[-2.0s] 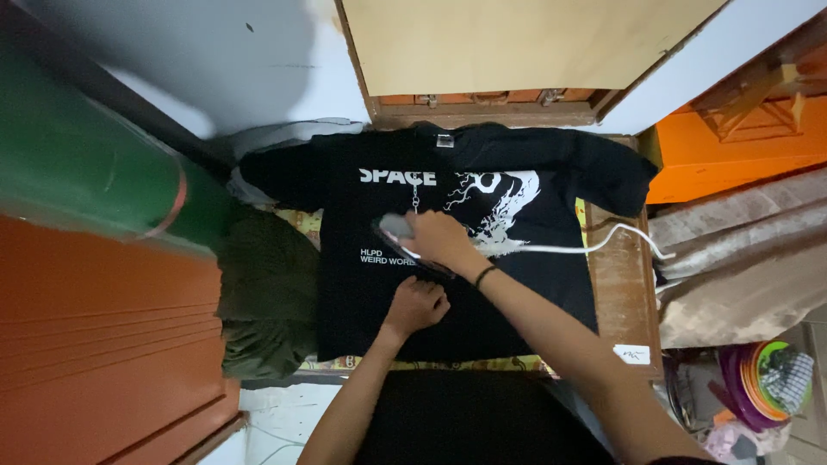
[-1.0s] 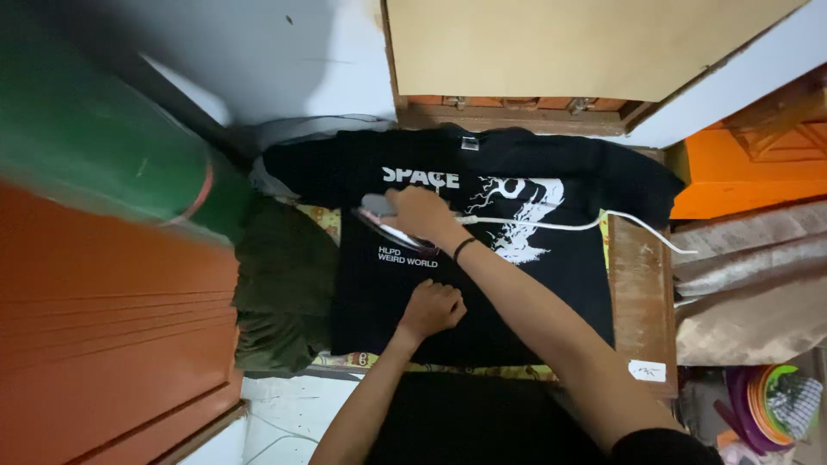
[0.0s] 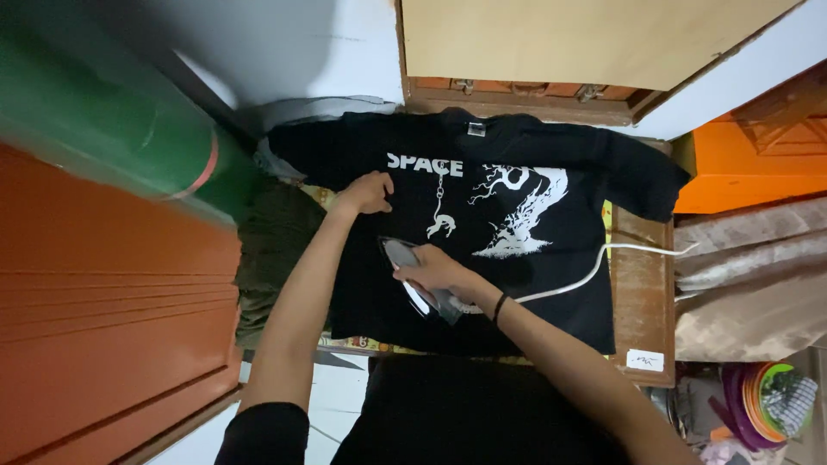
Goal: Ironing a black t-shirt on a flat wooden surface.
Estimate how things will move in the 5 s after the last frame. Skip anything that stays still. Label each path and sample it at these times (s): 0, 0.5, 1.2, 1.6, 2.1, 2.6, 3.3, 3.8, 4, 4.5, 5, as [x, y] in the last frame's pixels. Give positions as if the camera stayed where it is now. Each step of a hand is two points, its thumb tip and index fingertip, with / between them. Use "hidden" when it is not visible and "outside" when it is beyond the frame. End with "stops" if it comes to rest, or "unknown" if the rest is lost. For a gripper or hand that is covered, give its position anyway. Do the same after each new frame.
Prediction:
grey corded clothes iron: [423, 278] [414, 270] [418, 292] [440, 266] [575, 255] [563, 277] [554, 265] [531, 251] [529, 243] [489, 235] [446, 232]
left hand: [389, 210]/[388, 192] [390, 204]/[387, 189] [390, 210]/[386, 195] [397, 220]/[392, 209] [415, 232]/[403, 203] [416, 232]/[403, 203] [471, 260]/[458, 226] [472, 269]/[460, 235] [464, 270]/[456, 263] [464, 281]/[451, 286] [461, 285]/[449, 290]
right hand: [399, 275]/[412, 274] [392, 272]/[403, 278] [413, 320]/[424, 306] [423, 249]/[423, 247] [567, 223]/[584, 231] [551, 259]/[551, 265] [544, 249]/[551, 254] [524, 250]/[531, 247] [522, 229]/[526, 225] [477, 238]/[479, 222] [442, 231]/[441, 214]

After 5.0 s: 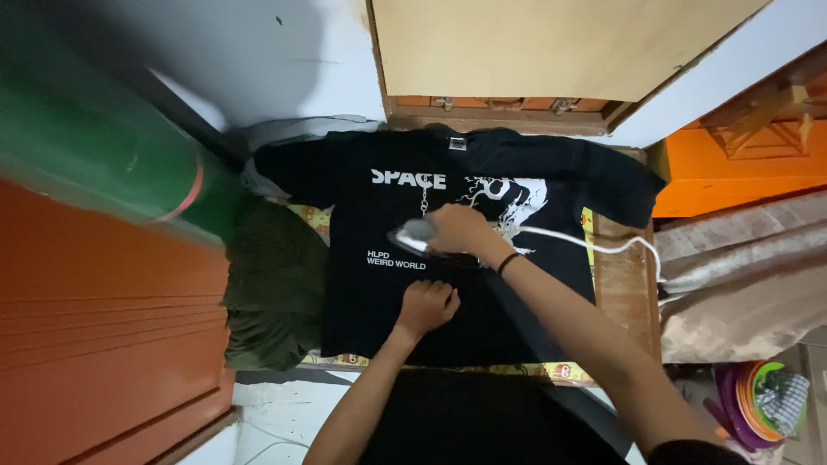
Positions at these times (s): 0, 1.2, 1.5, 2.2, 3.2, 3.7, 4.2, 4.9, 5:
grey corded clothes iron: [438, 240] [405, 279] [393, 310] [473, 255] [553, 272] [573, 281] [462, 281] [500, 303] [515, 304]
left hand: [455, 292]/[443, 298] [363, 205]/[359, 206] [363, 208]/[363, 209] [394, 236]/[384, 210] [397, 237]/[385, 208] [399, 236]/[387, 207] [400, 234]/[384, 198] [424, 254]/[405, 228] [430, 264]/[411, 233]
right hand: [434, 239]/[432, 223] [389, 283]/[389, 270] [389, 326]/[380, 310] [462, 234]/[471, 236] [546, 262]/[551, 251] [570, 264]/[591, 253] [456, 294]/[453, 279] [488, 312]/[497, 288] [508, 305]/[523, 287]

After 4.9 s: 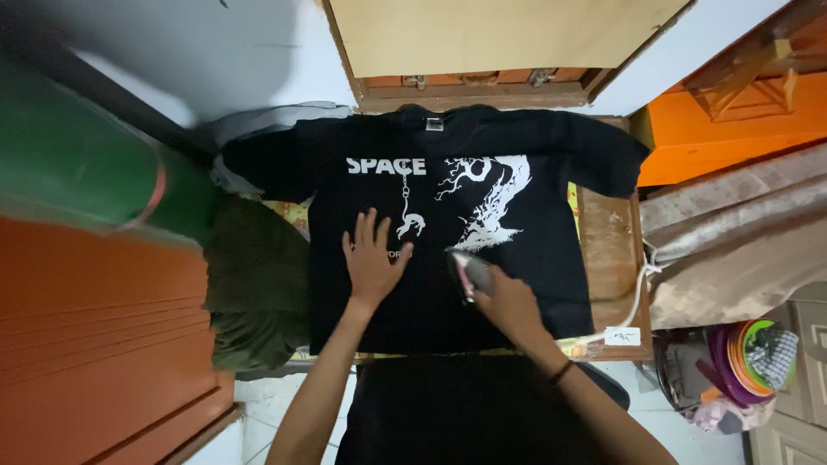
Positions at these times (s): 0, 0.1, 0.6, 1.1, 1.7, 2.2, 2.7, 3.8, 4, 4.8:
grey corded clothes iron: [486, 288] [501, 287] [544, 266] [556, 238] [559, 278] [549, 246] [561, 279] [527, 238] [503, 253] [457, 227]
left hand: [407, 244]/[386, 219] [414, 254]/[392, 223] [414, 256]/[393, 223] [414, 255]/[394, 223] [496, 267]/[492, 229] [496, 269]/[491, 232] [496, 269]/[492, 232] [438, 254]/[428, 221] [404, 244]/[388, 212] [393, 239]/[379, 218]
right hand: [475, 298]/[483, 273] [494, 289]/[509, 270] [534, 258]/[550, 252] [550, 210]/[574, 207] [553, 257]/[575, 267] [550, 223]/[573, 218] [557, 260]/[586, 245] [517, 229]/[528, 215] [492, 253]/[491, 230] [447, 226]/[451, 208]

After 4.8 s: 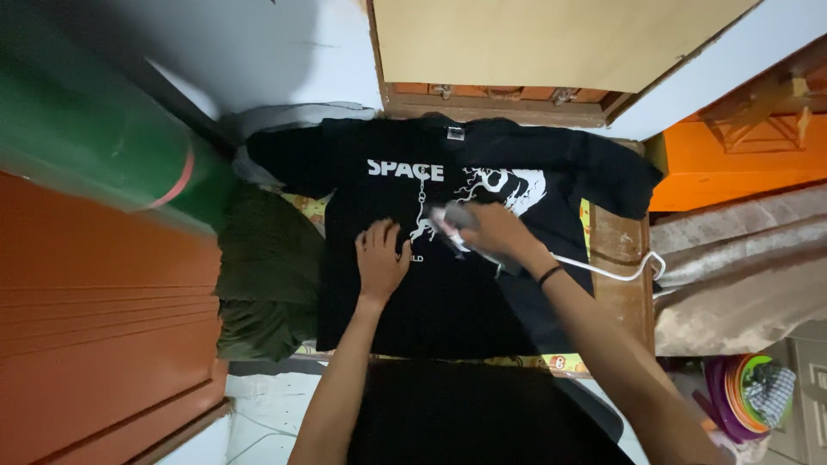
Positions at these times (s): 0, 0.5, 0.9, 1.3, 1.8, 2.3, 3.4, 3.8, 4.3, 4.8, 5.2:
grey corded clothes iron: [473, 234] [429, 237] [400, 228] [397, 245] [377, 283] [441, 256] [576, 268] [575, 269] [535, 273] [520, 293] [518, 287]
left hand: [408, 241]/[396, 220] [419, 273]/[409, 280] [417, 283]/[409, 287] [359, 257]/[365, 260] [318, 208]/[335, 213] [387, 233]/[378, 228] [418, 248]/[404, 218] stops
right hand: [463, 232]/[468, 215] [418, 242]/[420, 222] [386, 230]/[392, 210] [378, 237]/[385, 228] [352, 270]/[363, 287] [422, 231]/[438, 225] [573, 235]/[595, 243] [569, 239]/[588, 248] [525, 280]/[525, 259] [509, 302]/[511, 283] [510, 280]/[516, 266]

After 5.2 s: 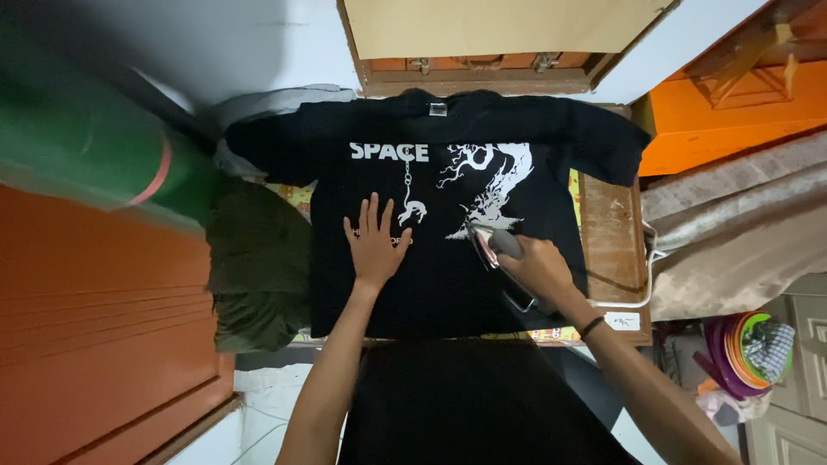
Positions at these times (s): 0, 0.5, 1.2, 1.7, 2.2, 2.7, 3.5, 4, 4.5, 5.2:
grey corded clothes iron: [509, 264] [498, 275] [519, 226] [556, 223] [542, 220] [484, 214] [410, 204] [378, 199] [391, 261] [419, 246]
left hand: [407, 230]/[390, 201] [407, 233]/[390, 202] [407, 231]/[391, 202] [407, 233]/[390, 203] [407, 232]/[390, 202] [408, 233]/[388, 204] [425, 266]/[417, 273] [422, 266]/[415, 274] [320, 201]/[322, 212] [354, 203]/[351, 201]
right hand: [501, 256]/[507, 242] [489, 285]/[493, 264] [510, 208]/[527, 200] [554, 192]/[573, 198] [532, 194]/[548, 194] [473, 218]/[473, 197] [393, 207]/[404, 192] [357, 204]/[363, 188] [371, 279]/[373, 260] [401, 251]/[406, 226]

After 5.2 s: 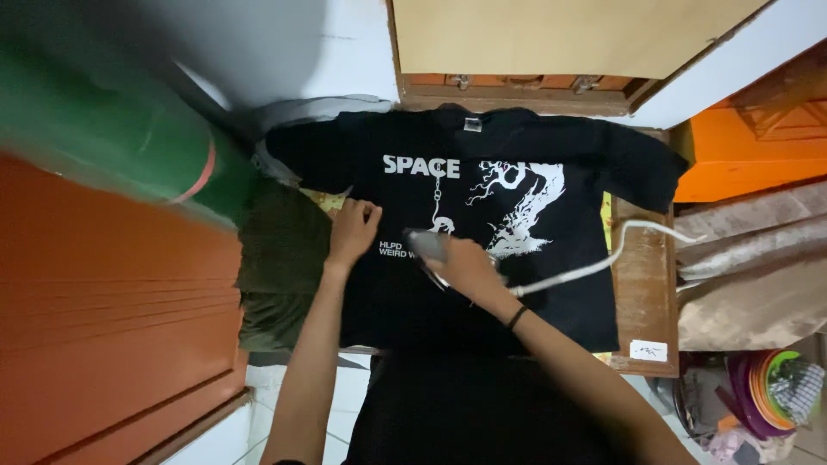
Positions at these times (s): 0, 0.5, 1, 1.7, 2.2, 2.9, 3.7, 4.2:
grey corded clothes iron: [445, 258] [510, 254] [573, 285] [561, 240] [576, 265] [546, 240] [567, 283] [572, 261]
left hand: [382, 212]/[378, 210] [440, 243]/[426, 210] [441, 243]/[427, 210] [440, 244]/[427, 210] [439, 243]/[426, 210] [440, 243]/[426, 210] [437, 240]/[427, 210] [514, 260]/[514, 227]
right hand: [427, 263]/[433, 238] [505, 241]/[525, 239] [565, 271]/[585, 275] [558, 217]/[580, 213] [567, 240]/[587, 258] [538, 229]/[548, 219] [561, 265]/[577, 269] [573, 234]/[594, 242]

